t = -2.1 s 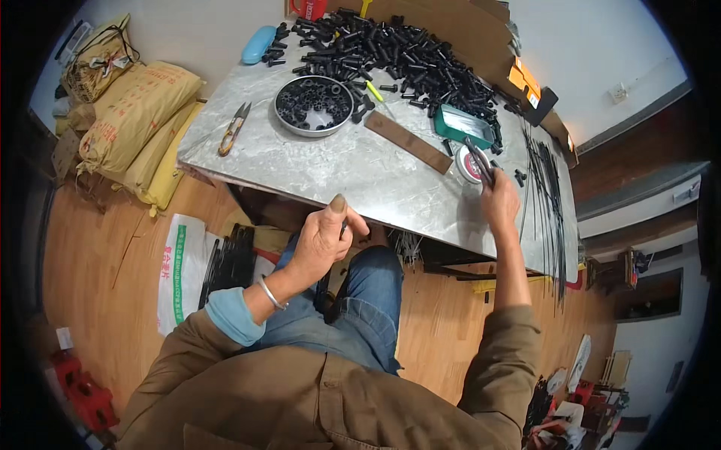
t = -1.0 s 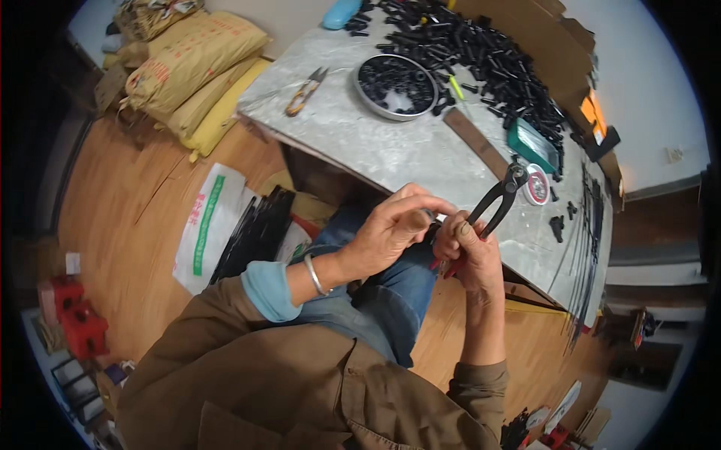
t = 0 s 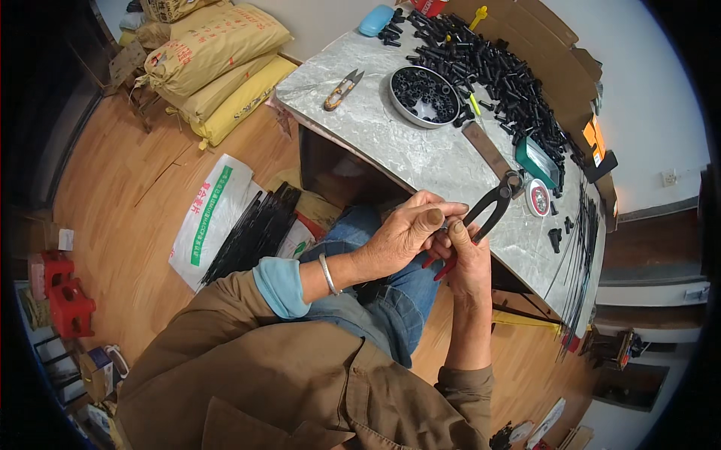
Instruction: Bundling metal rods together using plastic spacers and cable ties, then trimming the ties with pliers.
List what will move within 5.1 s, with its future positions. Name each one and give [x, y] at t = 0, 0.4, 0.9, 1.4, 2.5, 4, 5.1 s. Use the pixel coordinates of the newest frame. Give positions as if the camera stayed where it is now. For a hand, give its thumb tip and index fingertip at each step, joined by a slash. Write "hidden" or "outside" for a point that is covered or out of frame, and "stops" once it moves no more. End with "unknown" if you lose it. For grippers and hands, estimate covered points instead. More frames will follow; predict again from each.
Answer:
red-handled pincer pliers: [475, 225] [479, 230] [437, 283] [447, 294] [497, 210] [503, 217] [503, 217]
tied bundle of black rods: [374, 288] [373, 288] [368, 276] [370, 285] [294, 140] hidden hidden
left hand: [442, 212]/[461, 211] [440, 211]/[458, 209] [425, 177]/[436, 228] [436, 205]/[426, 238] outside [292, 204]/[293, 192] [313, 206]/[311, 193]
right hand: [458, 217]/[449, 230] [448, 218]/[438, 227] [431, 291]/[420, 265] [428, 299]/[429, 306] [492, 222]/[503, 219] [574, 264]/[579, 272] [573, 272]/[575, 276]

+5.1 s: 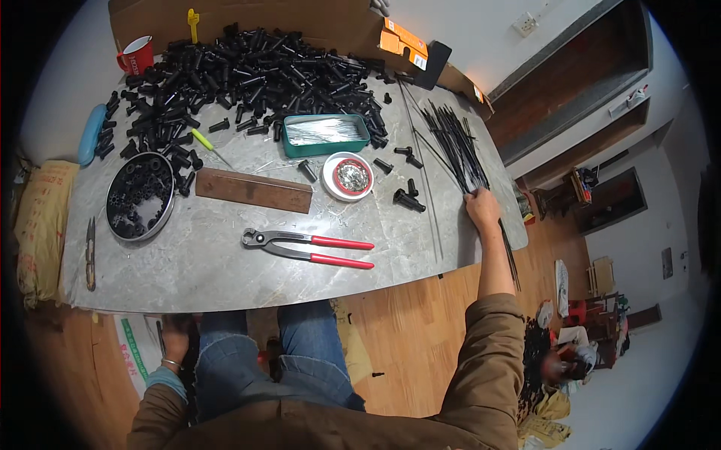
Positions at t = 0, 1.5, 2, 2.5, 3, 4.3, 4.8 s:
bunch of thin black hinged rods: [475, 186] [461, 181] [554, 219] [347, 101] [293, 115] [336, 200] [248, 227]
left hand: [186, 321]/[176, 310] [188, 333]/[182, 323] [192, 341]/[188, 335] [190, 356]/[187, 349] [191, 355]/[189, 349] [153, 188]/[146, 201] [224, 172]/[255, 170]
right hand: [468, 196]/[474, 197] [461, 132]/[455, 143] [569, 196]/[548, 189] [340, 23]/[317, 52] [259, 139]/[259, 151] [319, 276]/[316, 277] [244, 302]/[254, 290]

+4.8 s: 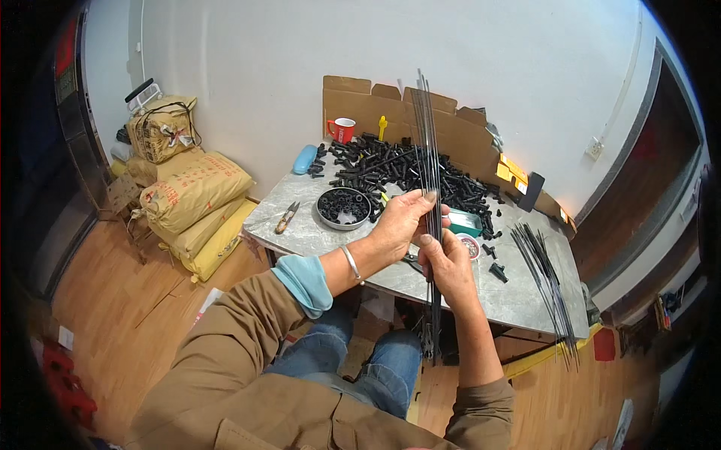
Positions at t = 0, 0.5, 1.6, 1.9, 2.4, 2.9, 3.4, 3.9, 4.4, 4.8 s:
bunch of thin black hinged rods: [434, 214] [413, 204] [441, 219] [461, 206] [472, 220] [446, 211] [427, 217] [416, 248] [414, 251] [401, 260]
left hand: [433, 193]/[439, 200] [431, 168]/[433, 192] [454, 202]/[446, 229] [405, 131]/[417, 146] [485, 193]/[489, 212] [461, 197]/[467, 199] [440, 226]/[449, 228] [401, 276]/[413, 276] [406, 286]/[415, 278] [431, 231]/[441, 231]
right hand: [423, 236]/[422, 243] [384, 296]/[382, 298] [460, 238]/[456, 250] [519, 241]/[515, 253] [480, 223]/[478, 236] [452, 278]/[457, 269] [450, 250]/[458, 217] [432, 216]/[421, 195] [435, 202]/[421, 201] [400, 263]/[395, 252]

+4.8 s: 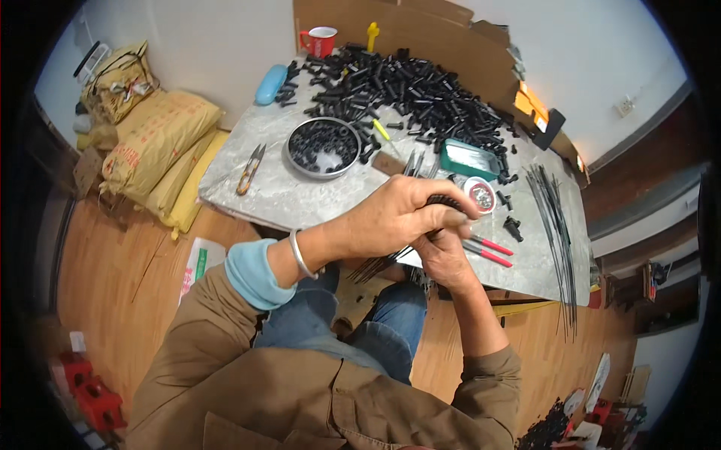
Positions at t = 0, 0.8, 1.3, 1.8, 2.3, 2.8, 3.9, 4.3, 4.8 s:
short silver tie wire: hidden hidden [466, 200] [465, 195] [467, 201] [459, 196] [452, 186] [455, 188] [460, 204]
left hand: [459, 218]/[469, 212] [459, 211]/[461, 210] [450, 202]/[455, 204] [454, 205]/[456, 205] [449, 224]/[458, 202] [445, 230]/[460, 200] [448, 232]/[448, 214] [442, 240]/[451, 221] [403, 268]/[419, 222]
right hand: [405, 236]/[398, 217] [484, 142]/[484, 141] [476, 214]/[473, 201] [478, 208]/[474, 194] [474, 205]/[478, 197] [458, 204]/[472, 197] [438, 207]/[445, 177] [445, 200]/[450, 174] [461, 188]/[466, 191]

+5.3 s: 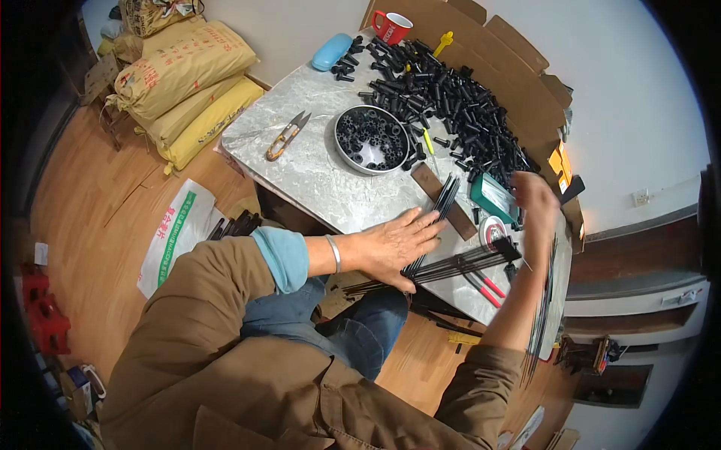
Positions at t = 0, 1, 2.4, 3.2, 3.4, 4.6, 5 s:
right hand: [525, 177]/[514, 174] [456, 182]/[457, 182] [474, 204]/[474, 200] [472, 208]/[472, 201] [477, 201]/[475, 195] [473, 211]/[473, 207] [470, 211]/[468, 208]

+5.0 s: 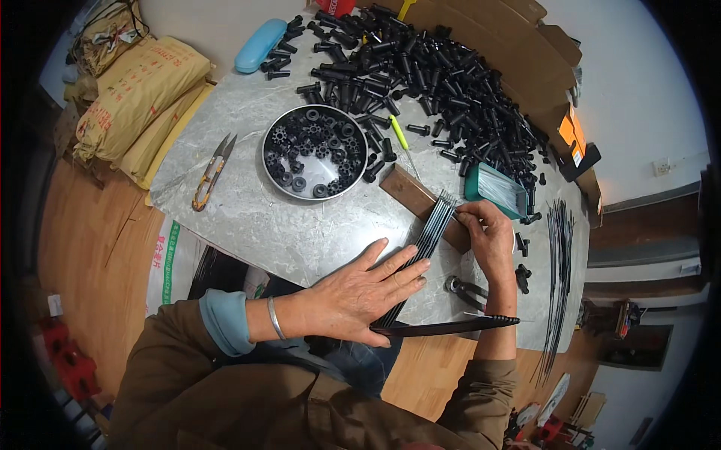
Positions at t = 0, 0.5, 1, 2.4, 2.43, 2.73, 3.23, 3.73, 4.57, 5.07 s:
short silver tie wire: hidden [467, 285] [475, 290] hidden hidden hidden hidden [508, 275] [474, 309] [450, 306]
right hand: [467, 215]/[464, 211] [464, 216]/[464, 209] [463, 211]/[462, 205] [475, 217]/[472, 211] [475, 217]/[473, 211] [474, 218]/[472, 211] [469, 218]/[468, 212] [468, 213]/[465, 205] [495, 189]/[497, 186] [487, 216]/[489, 213]

